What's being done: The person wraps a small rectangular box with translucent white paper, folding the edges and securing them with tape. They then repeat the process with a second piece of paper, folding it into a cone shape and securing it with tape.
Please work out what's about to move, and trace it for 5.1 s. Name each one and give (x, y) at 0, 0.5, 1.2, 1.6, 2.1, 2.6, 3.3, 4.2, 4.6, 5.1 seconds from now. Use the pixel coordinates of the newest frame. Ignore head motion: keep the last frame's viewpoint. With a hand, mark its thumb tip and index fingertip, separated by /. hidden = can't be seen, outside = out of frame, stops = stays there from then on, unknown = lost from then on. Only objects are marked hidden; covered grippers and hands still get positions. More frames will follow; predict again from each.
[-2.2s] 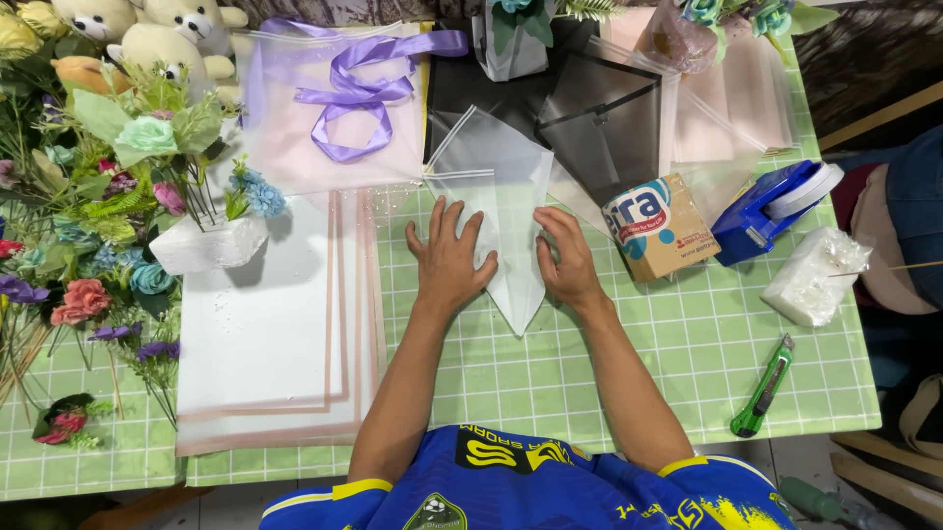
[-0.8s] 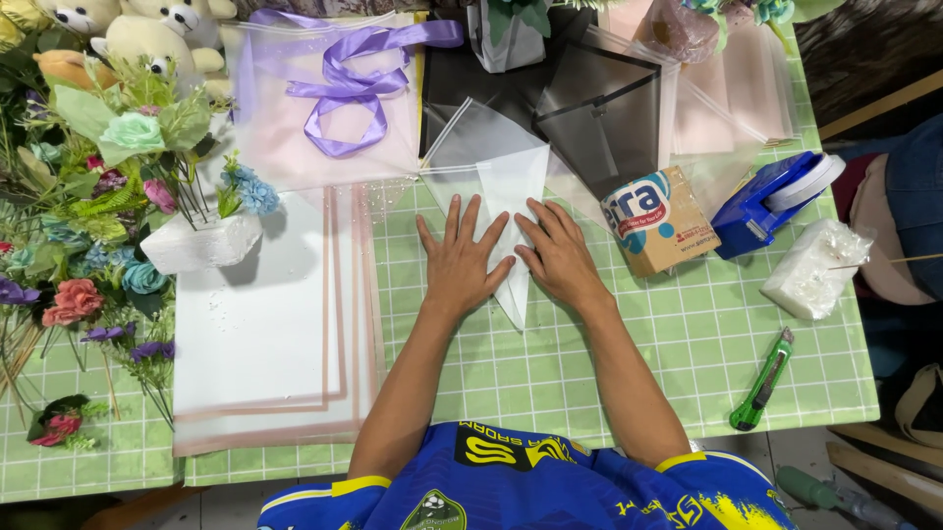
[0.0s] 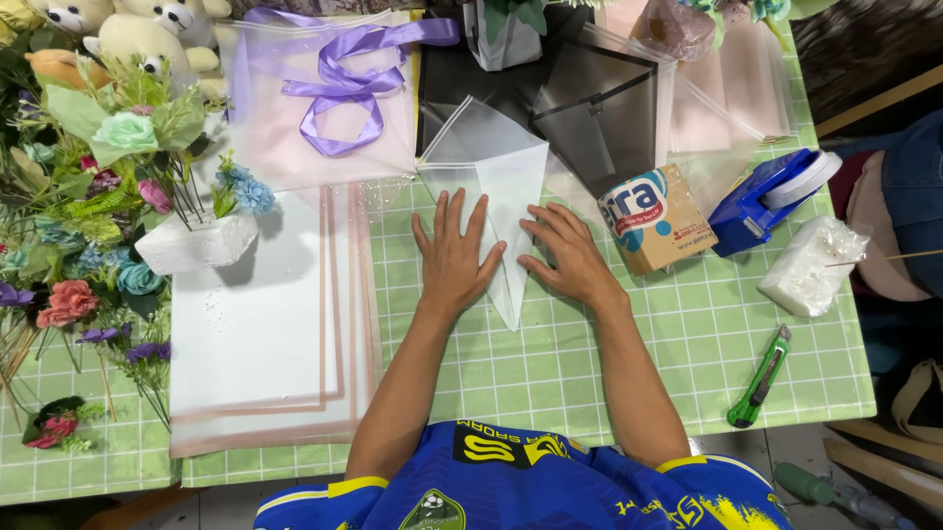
translucent white paper cone: (492, 200) (495, 204) (498, 214) stops
left hand: (505, 244)/(489, 203) (506, 251)/(489, 208) (501, 244)/(484, 205) (504, 249)/(492, 211) (503, 248)/(492, 208) (503, 246)/(482, 202) (438, 227)/(438, 211) (447, 222)/(433, 203) (434, 212)/(426, 199) (487, 237)/(484, 198)
right hand: (520, 259)/(519, 225) (511, 257)/(511, 221) (512, 259)/(510, 224) (510, 255)/(506, 222) (508, 254)/(505, 219) (496, 267)/(497, 222) stops

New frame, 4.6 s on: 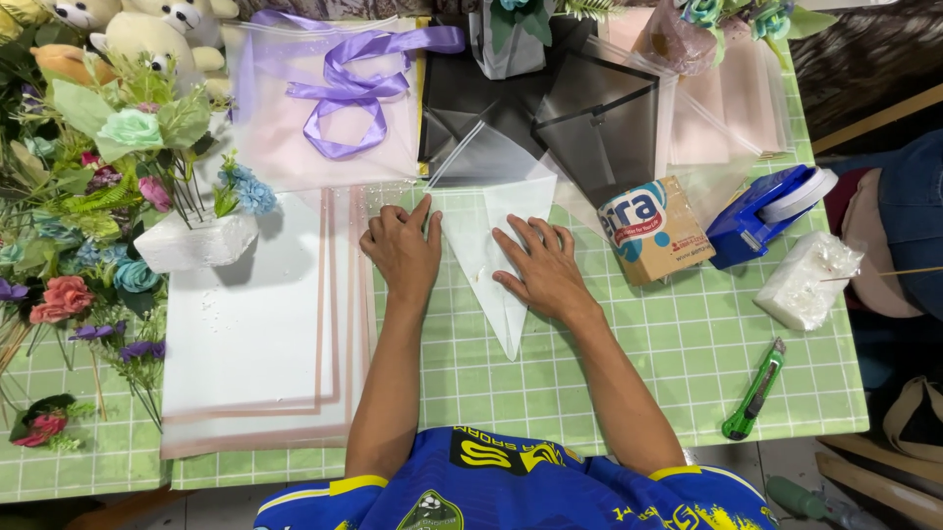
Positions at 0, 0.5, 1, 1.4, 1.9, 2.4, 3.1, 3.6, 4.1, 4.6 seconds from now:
left hand: (435, 217)/(428, 204) (488, 244)/(486, 205) (506, 260)/(495, 215) stops
right hand: (496, 273)/(493, 233) (495, 274)/(494, 234) (499, 277)/(493, 233) (549, 253)/(557, 218) (780, 243)/(783, 239) (768, 233)/(760, 234) (766, 235)/(787, 241) (728, 256)/(727, 256) (717, 262)/(717, 264) (570, 236)/(576, 232)

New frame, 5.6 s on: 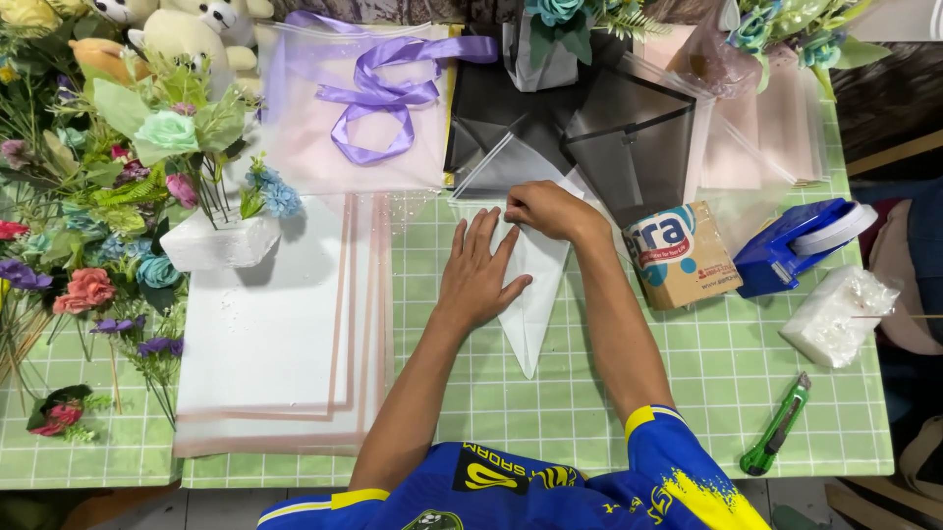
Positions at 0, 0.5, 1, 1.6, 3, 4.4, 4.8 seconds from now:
right hand: (506, 211)/(520, 220) (505, 213)/(524, 219) (513, 213)/(517, 196) (518, 218)/(530, 200) (528, 214)/(511, 205) (525, 225)/(506, 210) (541, 220)/(523, 204)

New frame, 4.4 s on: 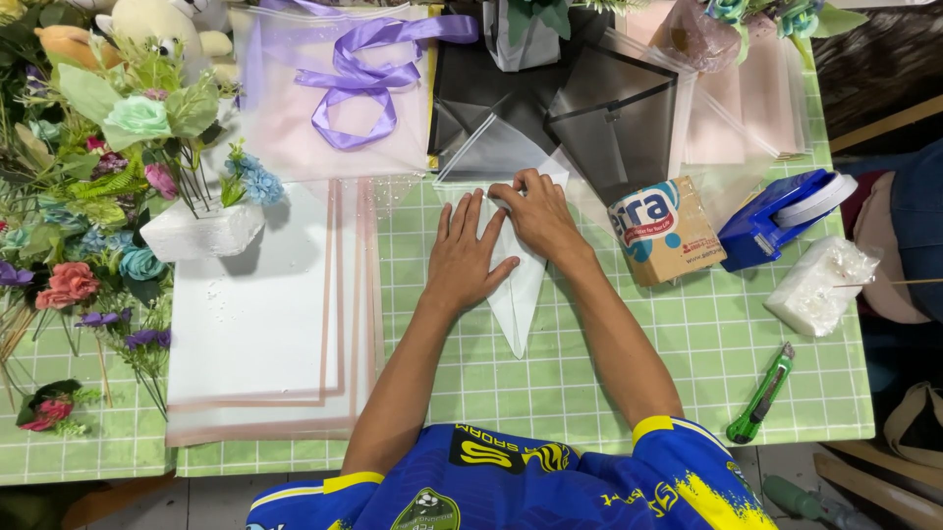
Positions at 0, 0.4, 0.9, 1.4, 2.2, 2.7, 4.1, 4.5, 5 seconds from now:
left hand: (523, 258)/(505, 211) (522, 258)/(505, 211) (512, 250)/(499, 215) (512, 253)/(499, 214) (511, 253)/(498, 213) (509, 254)/(498, 214) (519, 281)/(499, 217) stops
right hand: (511, 208)/(491, 193) (526, 202)/(507, 186) (563, 206)/(579, 159) (784, 245)/(784, 250) (783, 240)/(810, 241) (755, 258)/(758, 269) (675, 247)/(679, 244) (516, 260)/(513, 257) (506, 267)/(513, 268)

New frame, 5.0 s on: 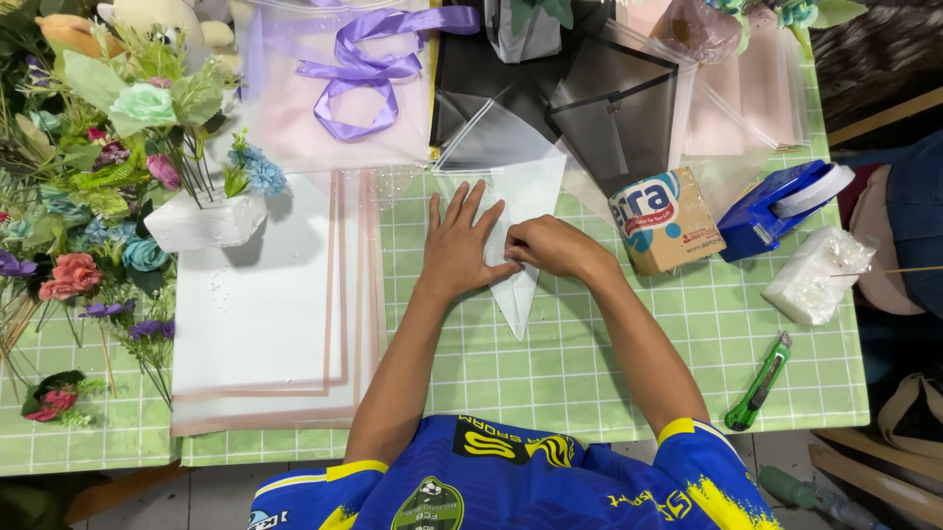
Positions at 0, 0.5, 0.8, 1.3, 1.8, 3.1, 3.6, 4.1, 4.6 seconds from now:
translucent white paper cone: (504, 202) (503, 202) (503, 202) (503, 202) (503, 202) (503, 203) (507, 201) (505, 186) (390, 171)
left hand: (517, 270)/(504, 205) (516, 270)/(503, 205) (521, 271)/(501, 204) (515, 262)/(504, 205) (498, 253)/(503, 206) (498, 255)/(510, 209) (472, 214)/(442, 177) (475, 210)/(412, 174) (372, 187)/(341, 168)
right hand: (509, 255)/(516, 257) (506, 256)/(510, 246) (504, 256)/(508, 234) (510, 253)/(530, 238) (507, 252)/(537, 246) (524, 248)/(553, 201) (536, 236)/(552, 210) (552, 233)/(555, 217) (591, 229)/(611, 193)

